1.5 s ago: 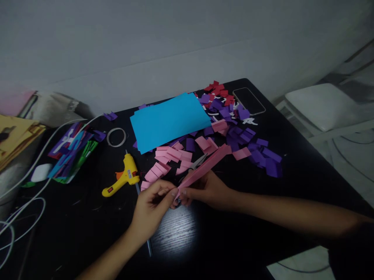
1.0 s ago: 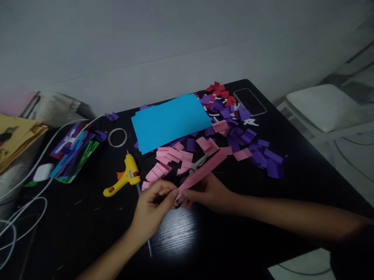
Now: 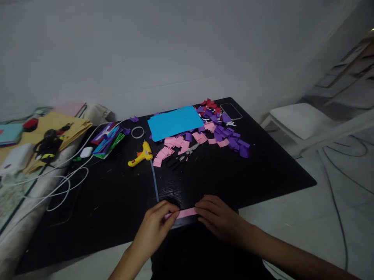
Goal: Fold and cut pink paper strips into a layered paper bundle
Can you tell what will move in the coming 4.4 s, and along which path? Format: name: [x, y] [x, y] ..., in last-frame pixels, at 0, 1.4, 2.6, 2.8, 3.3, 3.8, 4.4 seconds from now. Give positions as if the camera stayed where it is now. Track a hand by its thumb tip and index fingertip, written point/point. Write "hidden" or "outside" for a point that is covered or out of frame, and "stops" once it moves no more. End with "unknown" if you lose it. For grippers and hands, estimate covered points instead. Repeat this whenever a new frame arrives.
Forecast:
long pink paper strip: [188, 212] [192, 219] stops
left hand: [178, 211]/[181, 215] [180, 230]/[188, 224] [182, 229]/[188, 224] [182, 230]/[188, 224] [182, 229]/[188, 223] [173, 232]/[179, 226] [170, 232]/[177, 228]
right hand: [201, 218]/[193, 212] [198, 225]/[188, 224] [199, 226]/[188, 224] [195, 227]/[184, 224] [199, 226]/[190, 224] [196, 226]/[189, 225] [187, 227]/[181, 229]

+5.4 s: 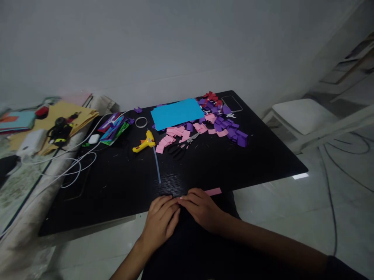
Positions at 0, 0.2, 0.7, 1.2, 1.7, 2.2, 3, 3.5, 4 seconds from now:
left hand: [177, 210]/[181, 207] [165, 211]/[168, 210] [169, 208]/[174, 204] [169, 209]/[174, 205] [169, 209]/[174, 205] [174, 206]/[180, 198] [170, 209]/[174, 201] [167, 208]/[173, 204] [179, 206]/[185, 201]
right hand: [185, 205]/[177, 203] [185, 204]/[178, 204] [186, 204]/[179, 203] [185, 203]/[179, 203] [190, 201]/[184, 200] [192, 201]/[187, 199] [189, 202]/[183, 200] [199, 200]/[193, 201] [195, 201]/[188, 201]

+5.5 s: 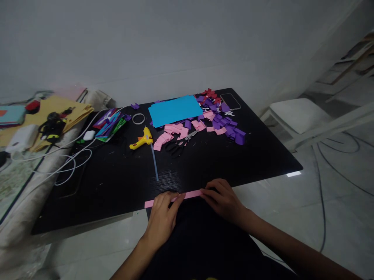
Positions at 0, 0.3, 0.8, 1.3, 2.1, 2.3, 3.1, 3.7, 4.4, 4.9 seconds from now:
long pink paper strip: [183, 196] [183, 196] [181, 196] [176, 198] [177, 195] [179, 195] [177, 196] [182, 185] [174, 149] [177, 145]
left hand: [174, 203]/[185, 193] [175, 203]/[186, 192] [160, 205]/[167, 196] [147, 208]/[150, 201] [174, 208]/[177, 192] [173, 206]/[178, 191] [147, 213]/[152, 199] [145, 195]/[154, 195] [181, 134]/[183, 143] [181, 132]/[181, 140]
right hand: [204, 193]/[202, 191] [204, 193]/[202, 191] [204, 192]/[202, 191] [206, 194]/[202, 191] [184, 213]/[177, 196] [196, 205]/[188, 192] [207, 194]/[200, 187] [207, 185]/[203, 185] [182, 127]/[181, 122] [178, 130]/[180, 129]

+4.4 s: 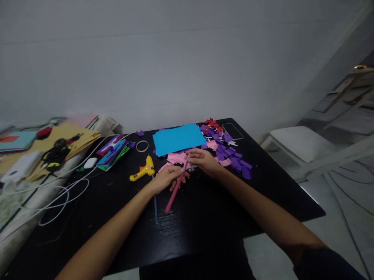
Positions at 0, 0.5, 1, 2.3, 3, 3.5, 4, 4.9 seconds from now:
long pink paper strip: [178, 184] [180, 178] [185, 176] [180, 164] stops
left hand: [186, 168]/[188, 176] [186, 164]/[184, 173] [188, 168]/[184, 171] [182, 166]/[178, 152] [179, 163]/[181, 159] [183, 167]/[181, 158] [178, 163]/[179, 159] [176, 160]/[176, 154]
right hand: [187, 160]/[186, 154] [183, 162]/[184, 160] [184, 161]/[188, 162] [182, 180]/[184, 177] [188, 166]/[186, 164] [188, 164]/[187, 162] [189, 162]/[189, 159] [187, 164]/[185, 162]

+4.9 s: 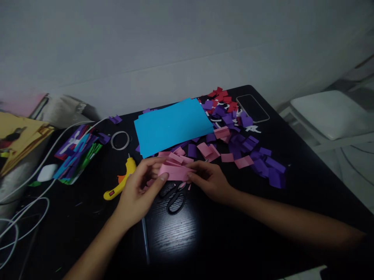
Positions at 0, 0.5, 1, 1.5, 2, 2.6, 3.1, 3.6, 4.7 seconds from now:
long pink paper strip: [176, 173] [176, 175] [176, 175] [176, 176] [181, 188] [180, 191] [190, 188] [191, 187] [187, 189]
left hand: [167, 174]/[166, 161] [171, 179]/[164, 186] [170, 179]/[166, 183] [169, 178]/[174, 173] [177, 184]/[177, 173] [175, 180]/[174, 174] [176, 183]/[178, 175] [176, 184]/[180, 176] [178, 182]/[179, 184]
right hand: [185, 175]/[183, 169] [186, 170]/[188, 166] [185, 170]/[186, 167] [187, 170]/[186, 167] [186, 173]/[185, 170] [183, 181]/[185, 174] [184, 178]/[184, 173] [184, 178]/[182, 174] [184, 182]/[179, 181]

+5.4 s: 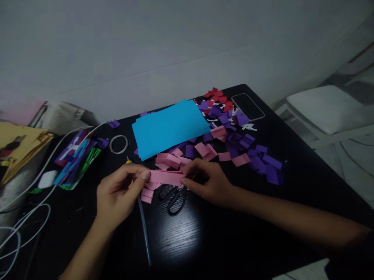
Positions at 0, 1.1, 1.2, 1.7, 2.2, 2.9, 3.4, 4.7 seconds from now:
long pink paper strip: [165, 178] [167, 175] [168, 175] [182, 183] [177, 204] [178, 212] [185, 206] [188, 213]
left hand: [146, 174]/[147, 174] [149, 171]/[148, 172] [148, 171]/[148, 172] [171, 203]/[166, 208] [175, 186]/[173, 195] [172, 187]/[171, 196] [174, 186]/[174, 194] [176, 193]/[176, 199]
right hand: [181, 181]/[185, 176] [179, 178]/[183, 178] [179, 177]/[183, 176] [185, 164]/[187, 156] [177, 189]/[179, 186] [185, 190]/[186, 192] [181, 187]/[186, 189] [183, 196]/[183, 198]

